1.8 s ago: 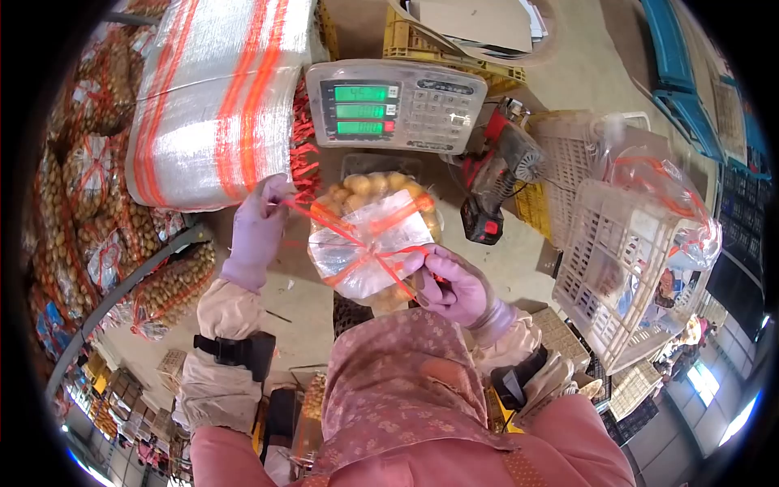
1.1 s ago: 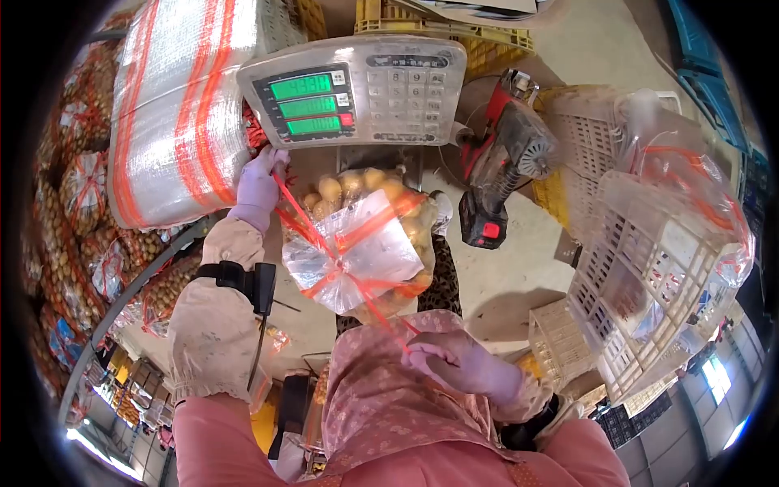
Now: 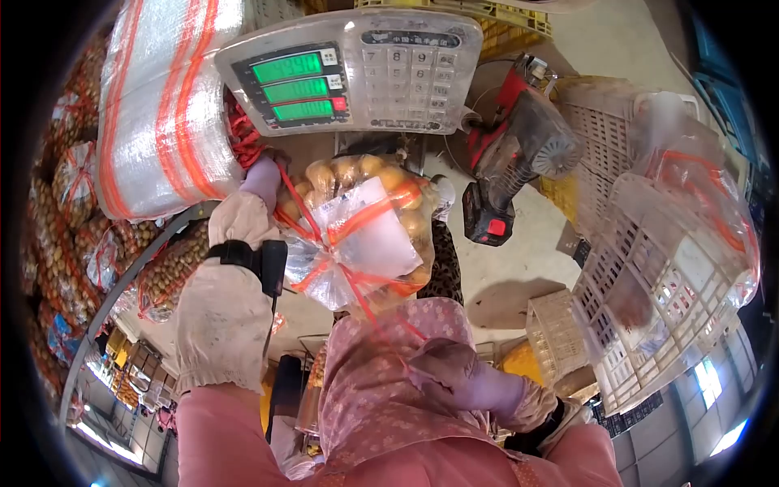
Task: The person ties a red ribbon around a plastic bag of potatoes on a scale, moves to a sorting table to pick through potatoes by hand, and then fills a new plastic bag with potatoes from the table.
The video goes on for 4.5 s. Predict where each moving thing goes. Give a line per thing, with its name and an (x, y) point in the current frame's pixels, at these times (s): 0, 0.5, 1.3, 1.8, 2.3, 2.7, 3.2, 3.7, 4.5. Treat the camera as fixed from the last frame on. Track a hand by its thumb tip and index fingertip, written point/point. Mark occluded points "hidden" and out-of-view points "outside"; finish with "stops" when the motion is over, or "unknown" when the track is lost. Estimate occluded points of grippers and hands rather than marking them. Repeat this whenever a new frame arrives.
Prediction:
clear bag of potatoes with red ribbon: (357, 231) (325, 258) (344, 236) (353, 231) (332, 252) (280, 312) (285, 304) (294, 294) (334, 255)
left hand: (275, 156)/(282, 155) (248, 272)/(262, 285) (306, 250)/(293, 235) (299, 232)/(274, 219) (260, 239)/(277, 239) (208, 313)/(212, 303) (273, 317)/(279, 295) (320, 362)/(324, 341) (251, 212)/(257, 221)
right hand: (420, 385)/(413, 370) (348, 375)/(298, 363) (365, 301)/(385, 307) (388, 317)/(410, 336) (480, 322)/(444, 308) (343, 351)/(332, 281) (287, 316)/(302, 297) (346, 274)/(352, 244) (417, 285)/(414, 289)

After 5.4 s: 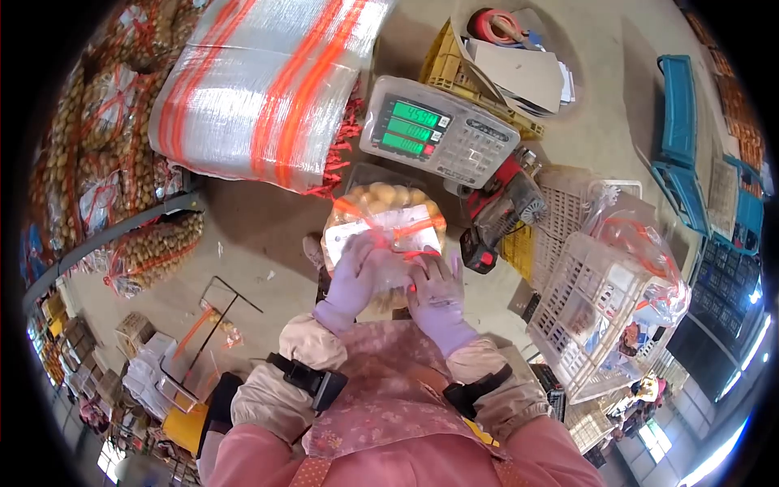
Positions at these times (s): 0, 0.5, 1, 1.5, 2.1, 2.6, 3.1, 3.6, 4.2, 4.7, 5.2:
clear bag of potatoes with red ribbon: (385, 235) (375, 244) (384, 246) (371, 232) (379, 233) (360, 272) (284, 289) (171, 258) (125, 153) (162, 19) outside
left hand: (379, 253)/(383, 252) (392, 276)/(405, 264) (389, 273)/(387, 265) (346, 287)/(354, 272) (375, 267)/(376, 261) (339, 311)/(340, 303) (242, 355)/(246, 339) (154, 317)/(156, 305) (105, 178)/(110, 178) (136, 39)/(141, 33) (176, 8)/(176, 8)
right hand: (410, 284)/(410, 268) (414, 235)/(415, 250) (411, 257)/(407, 265) (399, 245)/(409, 248) (394, 267)/(403, 254) (362, 318)/(370, 303) (272, 355)/(275, 340) (158, 306)/(155, 294) (107, 150)/(106, 157) (137, 7)/(134, 13) (156, 9)/(162, 3)

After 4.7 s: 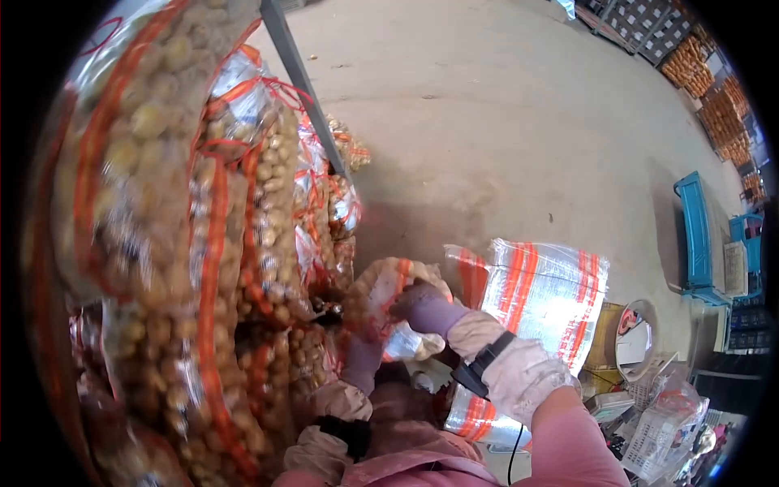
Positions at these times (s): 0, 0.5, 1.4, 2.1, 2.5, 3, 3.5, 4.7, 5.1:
clear bag of potatoes with red ribbon: (396, 307) (371, 232) (377, 240) (377, 240) hidden hidden hidden hidden hidden
left hand: (381, 337)/(374, 321) (348, 244)/(343, 240) (356, 403)/(359, 395) (466, 426)/(478, 413) (499, 457)/(500, 452) outside/(538, 486) outside outside outside
right hand: (404, 314)/(393, 315) (435, 328)/(434, 316) (497, 483)/(495, 482) outside outside outside outside outside outside

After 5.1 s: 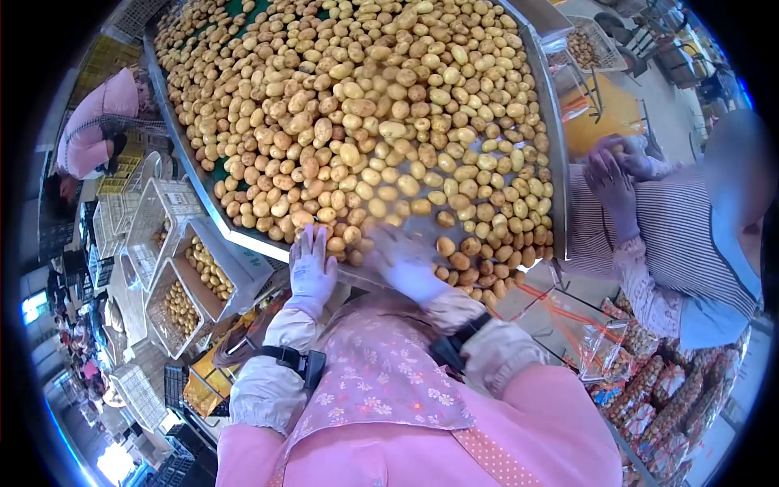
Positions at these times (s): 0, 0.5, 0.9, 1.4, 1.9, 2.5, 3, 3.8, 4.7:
left hand: (329, 256)/(322, 227) (274, 311)/(283, 297) (201, 409)/(205, 404) (284, 273)/(273, 249) (378, 278)/(371, 244) (327, 283)/(325, 265) (317, 293)/(316, 277) (357, 269)/(362, 258) (317, 281)/(333, 278)
right hand: (377, 259)/(369, 237) (322, 274)/(314, 258) (377, 247)/(372, 239) (421, 265)/(420, 245) (363, 201)/(363, 175) (451, 127)/(460, 114) (468, 263)/(470, 234) (413, 253)/(411, 240) (474, 219)/(482, 193)

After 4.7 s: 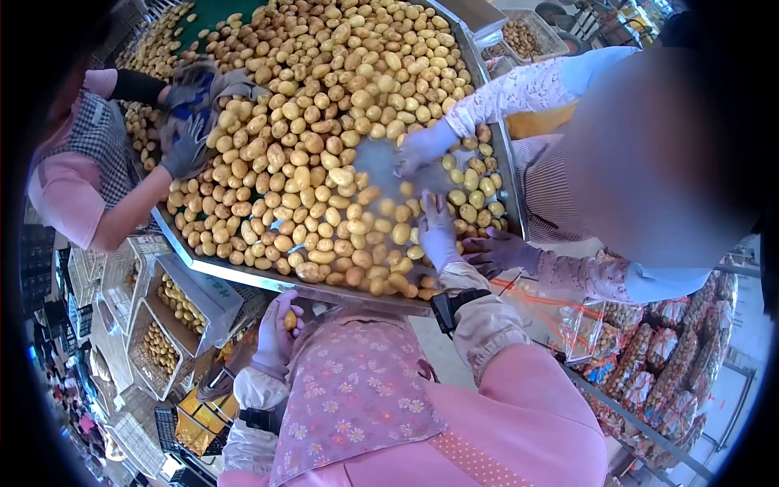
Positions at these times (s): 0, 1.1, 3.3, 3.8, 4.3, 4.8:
handful of potatoes: (290, 320) (344, 305) (198, 449) hidden hidden hidden
left hand: (278, 298)/(294, 293) (339, 283)/(356, 277) (192, 449)/(191, 437) (220, 330)/(208, 317) (366, 299)/(364, 276) (316, 295)/(318, 277)
right hand: (424, 217)/(428, 191) (403, 253)/(401, 240) (362, 269)/(354, 255) (368, 293)/(355, 275) (417, 232)/(420, 221) (413, 241)/(409, 223)

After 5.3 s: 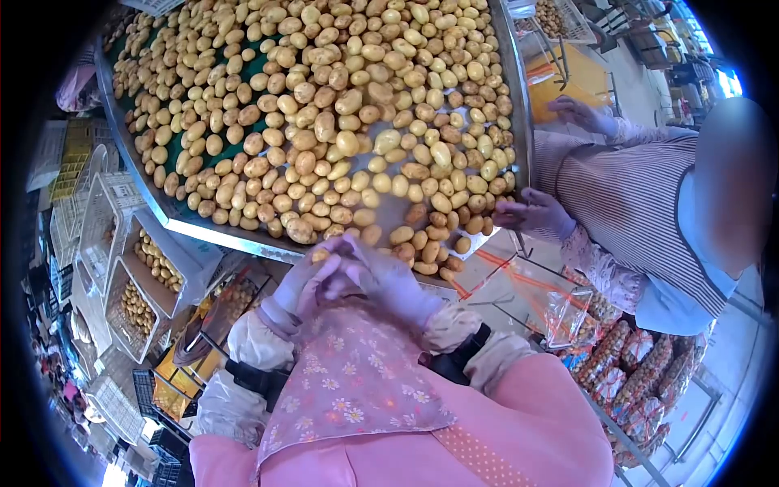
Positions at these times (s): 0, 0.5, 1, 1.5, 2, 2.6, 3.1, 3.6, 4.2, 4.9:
small yellow potato: (320, 256) (274, 286) (257, 314) (208, 385) (166, 413) hidden hidden hidden hidden hidden
handful of potatoes: hidden hidden hidden (360, 214) (203, 348) (189, 388) (74, 341) hidden hidden hidden
left hand: (327, 255)/(336, 241) (269, 264)/(280, 278) (249, 299)/(260, 303) (185, 382)/(192, 377) (173, 422)/(174, 420) (174, 381)/(177, 373) (74, 346)/(74, 339) (189, 232)/(192, 218) (357, 249)/(362, 230) (297, 247)/(298, 229)
right hand: (360, 267)/(360, 241) (407, 179)/(400, 165) (334, 242)/(321, 241) (350, 216)/(350, 202) (189, 342)/(182, 322) (176, 391)/(160, 379) (234, 353)/(229, 335) (346, 253)/(343, 230) (351, 176)/(346, 146) (401, 218)/(399, 201)

